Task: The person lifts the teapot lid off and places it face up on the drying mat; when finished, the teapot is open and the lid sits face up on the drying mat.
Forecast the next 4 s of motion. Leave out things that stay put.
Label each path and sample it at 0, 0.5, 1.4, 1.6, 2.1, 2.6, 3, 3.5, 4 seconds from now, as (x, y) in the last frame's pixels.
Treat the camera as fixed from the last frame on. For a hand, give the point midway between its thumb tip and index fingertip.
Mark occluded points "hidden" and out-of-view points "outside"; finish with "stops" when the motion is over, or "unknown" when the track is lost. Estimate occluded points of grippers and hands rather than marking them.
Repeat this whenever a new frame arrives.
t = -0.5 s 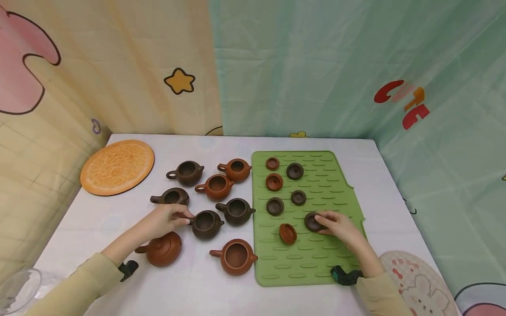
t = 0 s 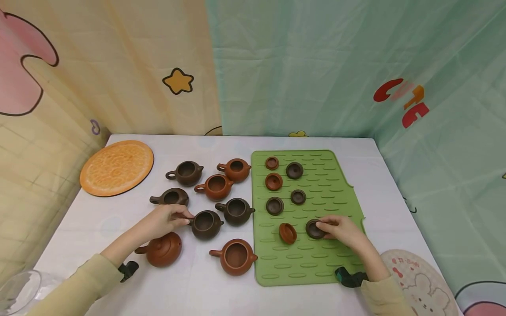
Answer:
reddish-brown teapot lid: (160, 245) (160, 245) (160, 245) (159, 244) (175, 233) (192, 221) (204, 212) (312, 193) (327, 205)
left hand: (188, 223) (182, 221) (144, 248) stops
right hand: (317, 225) (311, 216) (172, 239) (157, 251) (153, 249) (157, 248) (205, 210) (310, 189) (329, 198)

